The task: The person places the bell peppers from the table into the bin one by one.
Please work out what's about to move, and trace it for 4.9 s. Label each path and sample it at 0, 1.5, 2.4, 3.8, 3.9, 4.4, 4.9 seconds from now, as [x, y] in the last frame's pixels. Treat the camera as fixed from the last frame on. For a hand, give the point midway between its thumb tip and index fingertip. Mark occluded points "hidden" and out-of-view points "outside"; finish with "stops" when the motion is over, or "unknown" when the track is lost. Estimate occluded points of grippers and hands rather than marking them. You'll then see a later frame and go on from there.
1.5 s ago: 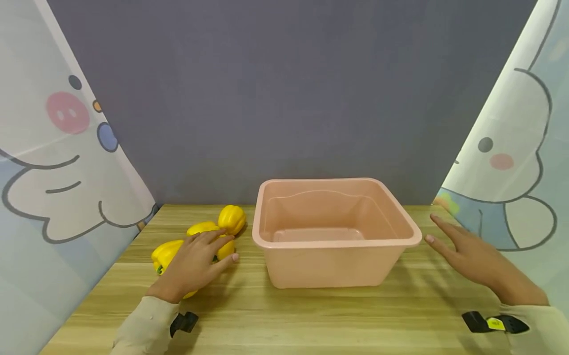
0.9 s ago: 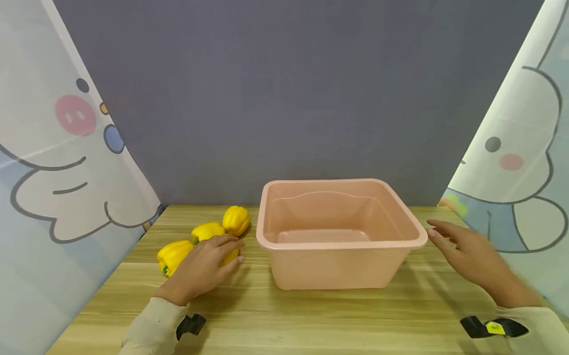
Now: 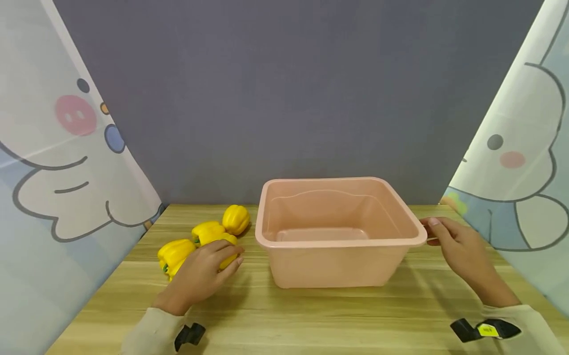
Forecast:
left hand: [239, 261] [207, 258] [197, 258] [192, 268] [192, 269] [195, 275] [193, 276]
right hand: [430, 224] [429, 215] [414, 217] stops

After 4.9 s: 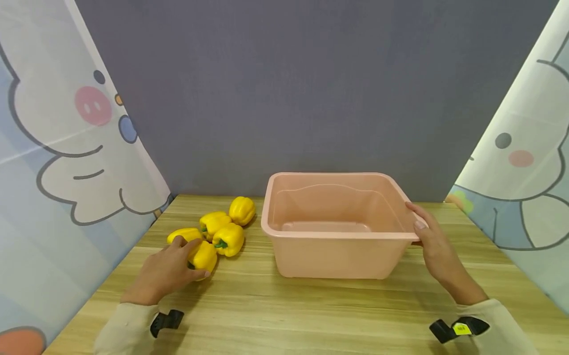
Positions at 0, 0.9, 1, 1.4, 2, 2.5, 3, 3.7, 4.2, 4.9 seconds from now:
yellow bell pepper: [203, 258] [210, 260] [210, 260] [208, 260] [211, 259] [219, 257] [224, 248] [228, 244] [232, 237] [240, 208]
left hand: [201, 263] [210, 262] [209, 262] [208, 260] [208, 253] [216, 251] [218, 246] [219, 245] [225, 233] [233, 202]

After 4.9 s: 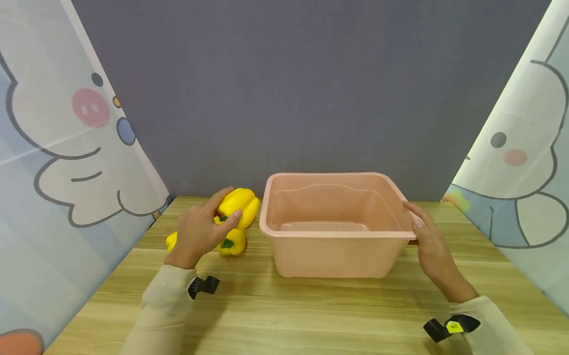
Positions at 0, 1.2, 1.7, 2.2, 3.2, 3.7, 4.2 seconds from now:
yellow bell pepper: [239, 208] [249, 194] [262, 194] [279, 194] [297, 200] [302, 203] [310, 188]
left hand: [231, 203] [239, 187] [255, 187] [275, 185] [303, 193] [308, 202] [315, 183]

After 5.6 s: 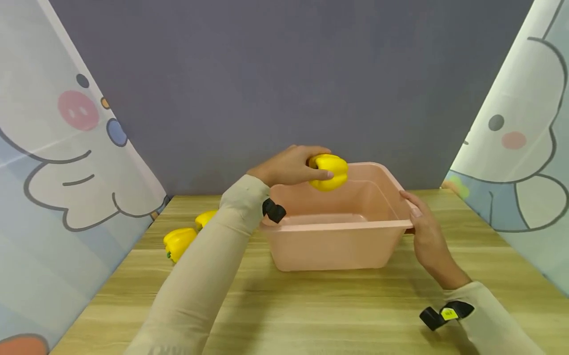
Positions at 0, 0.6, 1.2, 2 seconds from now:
yellow bell pepper: [329, 173] [336, 177] [338, 183] [340, 184]
left hand: [334, 169] [344, 171] [347, 180] [350, 180]

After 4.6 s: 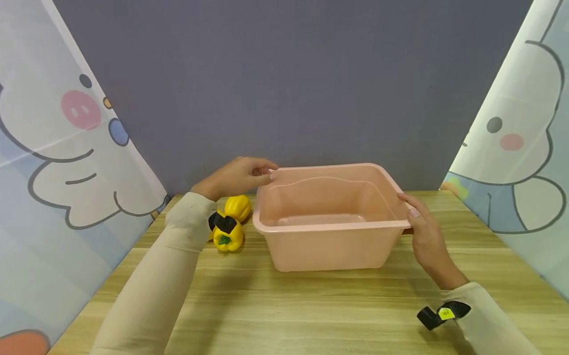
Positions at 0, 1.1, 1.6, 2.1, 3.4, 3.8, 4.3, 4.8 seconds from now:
left hand: [276, 174] [258, 196] [250, 210] [241, 214] [205, 220] [198, 223] [191, 224] [186, 227]

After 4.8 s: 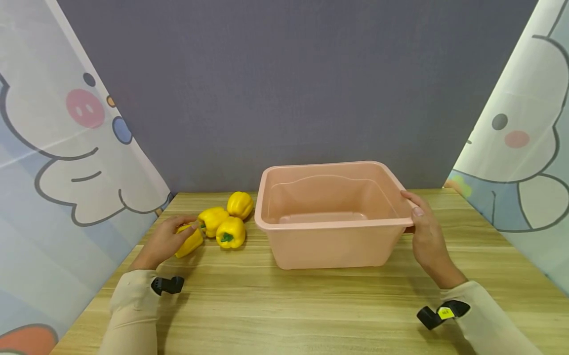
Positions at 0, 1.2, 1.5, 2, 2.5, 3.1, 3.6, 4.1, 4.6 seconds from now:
yellow bell pepper: [188, 242] [189, 239] [190, 237] [190, 238] [190, 238] [186, 234] [188, 231] [192, 226] [194, 222]
left hand: [189, 225] [190, 234] [190, 236] [191, 238] [191, 237] [187, 231] [186, 227] [190, 221] [191, 218]

